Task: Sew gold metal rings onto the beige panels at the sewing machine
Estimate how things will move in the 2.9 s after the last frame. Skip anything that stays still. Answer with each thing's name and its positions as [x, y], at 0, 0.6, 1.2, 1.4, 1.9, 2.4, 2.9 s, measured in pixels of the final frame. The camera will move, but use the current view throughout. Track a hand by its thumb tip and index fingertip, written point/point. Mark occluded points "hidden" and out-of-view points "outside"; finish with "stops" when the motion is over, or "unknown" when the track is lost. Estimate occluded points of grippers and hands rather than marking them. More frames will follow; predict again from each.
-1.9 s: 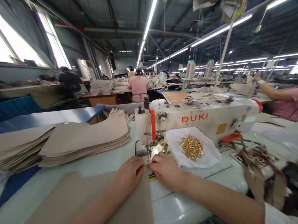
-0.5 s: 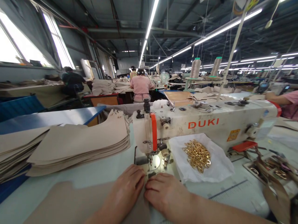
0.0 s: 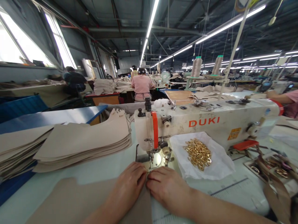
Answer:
beige fabric panel: [93, 200] [90, 208] [99, 191] [105, 184] [108, 177] [107, 186] [105, 186]
left hand: [145, 173]/[147, 179] [142, 175]/[148, 177] [148, 166]/[152, 167] [150, 163]/[154, 166] [150, 160]/[153, 162] [150, 165]/[153, 163] [148, 168]/[153, 162]
right hand: [148, 191]/[148, 189] [149, 189]/[149, 188] [153, 178]/[153, 176] [153, 177]/[153, 174] [154, 173]/[153, 172] [152, 180]/[152, 179] [153, 183]/[154, 182]

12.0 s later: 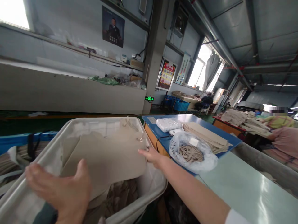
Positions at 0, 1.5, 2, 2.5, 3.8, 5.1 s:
beige fabric panel: hidden [213, 127] [235, 138] outside outside outside
left hand: [90, 158]/[33, 159] [231, 139]/[225, 139] [258, 159]/[260, 158] unknown

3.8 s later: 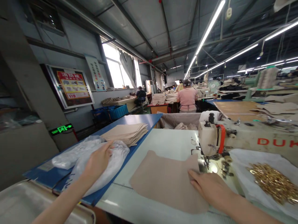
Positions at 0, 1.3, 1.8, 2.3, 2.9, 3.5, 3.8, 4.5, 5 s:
beige fabric panel: [168, 180] [188, 174] [190, 173] [190, 170] [169, 164] stops
gold metal ring: hidden hidden hidden [248, 164] [217, 174] [204, 166] [204, 167] stops
small beige fabric tab: hidden [189, 156] [195, 154] [194, 156] [196, 163] [200, 167] stops
left hand: [118, 151]/[122, 145] [187, 155]/[188, 156] [192, 155]/[193, 156] [192, 157]/[192, 155] [196, 163]/[195, 165] [198, 168]/[198, 171] [199, 167]/[198, 171] [198, 169]/[198, 173] [206, 170]/[200, 171]
right hand: [194, 180]/[190, 176] [240, 175]/[235, 176] [234, 160]/[235, 157] [255, 164]/[245, 164] [216, 175]/[215, 173] [204, 170]/[204, 165] [205, 169]/[204, 168] [205, 169]/[201, 168] [202, 168]/[202, 168]

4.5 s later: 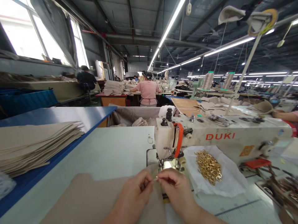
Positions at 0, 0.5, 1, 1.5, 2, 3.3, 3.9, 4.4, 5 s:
beige fabric panel: [102, 200] [102, 200] [102, 200] [102, 200] [102, 200] [102, 200] [106, 202] [100, 220] [102, 221]
gold metal ring: [157, 179] [156, 181] [157, 182] [158, 184] [154, 185] [158, 182] [157, 181] [151, 179] hidden
small beige fabric tab: [154, 180] [154, 182] [155, 183] [154, 186] [153, 186] [155, 183] [160, 180] [155, 178] [158, 175]
left hand: [152, 182]/[151, 189] [160, 184]/[154, 185] [161, 184]/[157, 178] [160, 184]/[156, 183] [152, 186]/[151, 187] [154, 183]/[153, 188] [148, 187]/[153, 171] [149, 195]/[152, 176] [156, 181]/[157, 190]
right hand: [160, 180]/[156, 180] [156, 182]/[156, 181] [157, 179]/[158, 179] [157, 181]/[158, 182] [156, 191]/[157, 186] [159, 185]/[156, 187] [159, 181]/[162, 184] [151, 180]/[157, 183] unknown

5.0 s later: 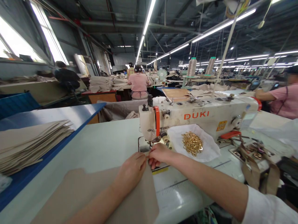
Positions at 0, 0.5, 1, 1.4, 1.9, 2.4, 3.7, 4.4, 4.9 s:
beige fabric panel: [98, 194] [103, 186] [103, 180] [104, 180] [106, 180] [106, 180] [117, 165] [117, 167] [115, 172]
left hand: [145, 161]/[147, 167] [145, 160]/[148, 165] [146, 161]/[147, 167] [148, 160]/[148, 166] [148, 159]/[149, 166] [147, 159]/[149, 166] [151, 150]/[154, 154] [151, 149]/[155, 151] [149, 154]/[154, 152]

